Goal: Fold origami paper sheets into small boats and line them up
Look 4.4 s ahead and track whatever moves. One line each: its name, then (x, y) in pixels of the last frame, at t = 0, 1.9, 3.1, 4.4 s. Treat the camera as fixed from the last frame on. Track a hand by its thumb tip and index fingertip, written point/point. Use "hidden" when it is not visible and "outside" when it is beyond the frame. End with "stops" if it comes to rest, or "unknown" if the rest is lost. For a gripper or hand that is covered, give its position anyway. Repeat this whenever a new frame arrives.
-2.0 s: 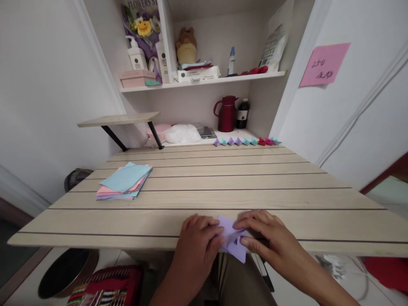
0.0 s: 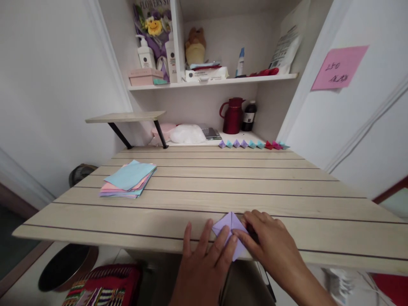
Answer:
purple origami paper being folded: (231, 232) (234, 262) (220, 231) (223, 232)
left hand: (223, 259)/(238, 242) (224, 246)/(221, 251) (206, 241)/(215, 240) (217, 259)/(229, 237)

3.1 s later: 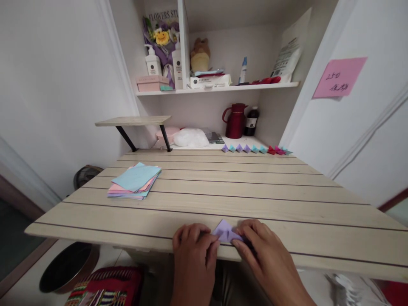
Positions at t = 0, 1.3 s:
left hand: (212, 242)/(221, 242) (223, 261)/(234, 240)
right hand: (237, 240)/(235, 238) (254, 256)/(241, 235)

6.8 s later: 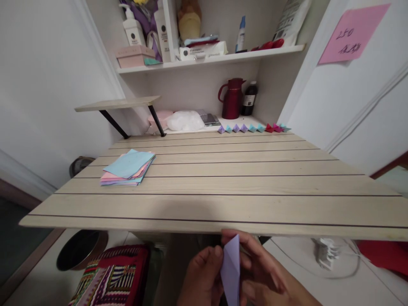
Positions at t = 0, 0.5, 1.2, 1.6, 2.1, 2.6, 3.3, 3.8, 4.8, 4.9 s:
purple origami paper being folded: (231, 270) (231, 273) (232, 276) (234, 276) (238, 277) (232, 239) (223, 218) (231, 230) (227, 224) (228, 224)
left hand: (223, 247)/(234, 262) (223, 248)/(230, 264) (222, 248)/(240, 258) (224, 251)/(225, 268) (226, 254)/(225, 274) (213, 227)/(217, 216) (218, 218)/(219, 208) (219, 232)/(228, 225) (214, 223)/(219, 226) (213, 223)/(219, 226)

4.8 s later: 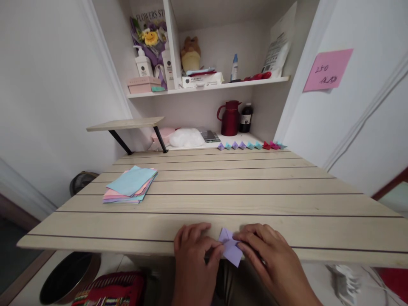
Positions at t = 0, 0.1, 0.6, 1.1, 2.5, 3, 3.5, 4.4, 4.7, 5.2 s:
purple origami paper being folded: (230, 247) (231, 247) (231, 250) (231, 250) (234, 275) (237, 267) (239, 259) (237, 251) (239, 252) (237, 243)
left hand: (217, 246)/(222, 249) (216, 246)/(222, 250) (214, 241)/(219, 245) (215, 239)/(218, 239) (212, 272)/(222, 259) unknown
right hand: (242, 243)/(234, 238) (241, 238)/(236, 240) (235, 233)/(242, 242) (237, 235)/(225, 229) (242, 278)/(230, 272) unknown

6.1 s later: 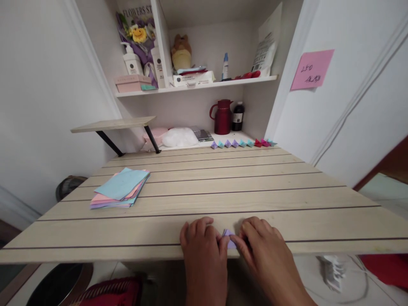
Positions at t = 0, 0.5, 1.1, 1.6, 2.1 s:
purple origami paper being folded: (229, 239) (227, 235) (228, 230) (228, 231) (229, 240)
left hand: (221, 235)/(221, 240) (220, 232)/(219, 227) (215, 263)/(233, 239) (226, 259)/(232, 237) (227, 261)/(221, 238)
right hand: (233, 233)/(241, 241) (233, 232)/(242, 240) (236, 229)/(237, 236) (252, 271)/(230, 242) (253, 266)/(236, 245)

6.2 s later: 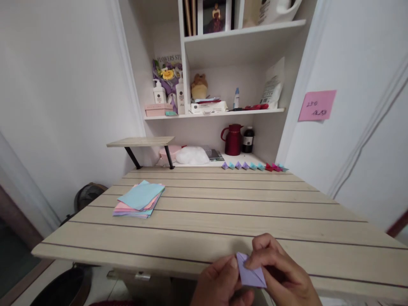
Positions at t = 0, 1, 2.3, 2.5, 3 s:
purple origami paper being folded: (251, 270) (236, 250) (237, 249) (236, 251) (218, 205)
left hand: (240, 259)/(248, 265) (236, 242)/(238, 255) (234, 250)/(236, 261) (232, 251)/(235, 260) (215, 206)/(217, 208)
right hand: (253, 264)/(249, 276) (241, 254)/(232, 273) (236, 250)/(237, 241) (244, 242)/(250, 264) (223, 199)/(226, 209)

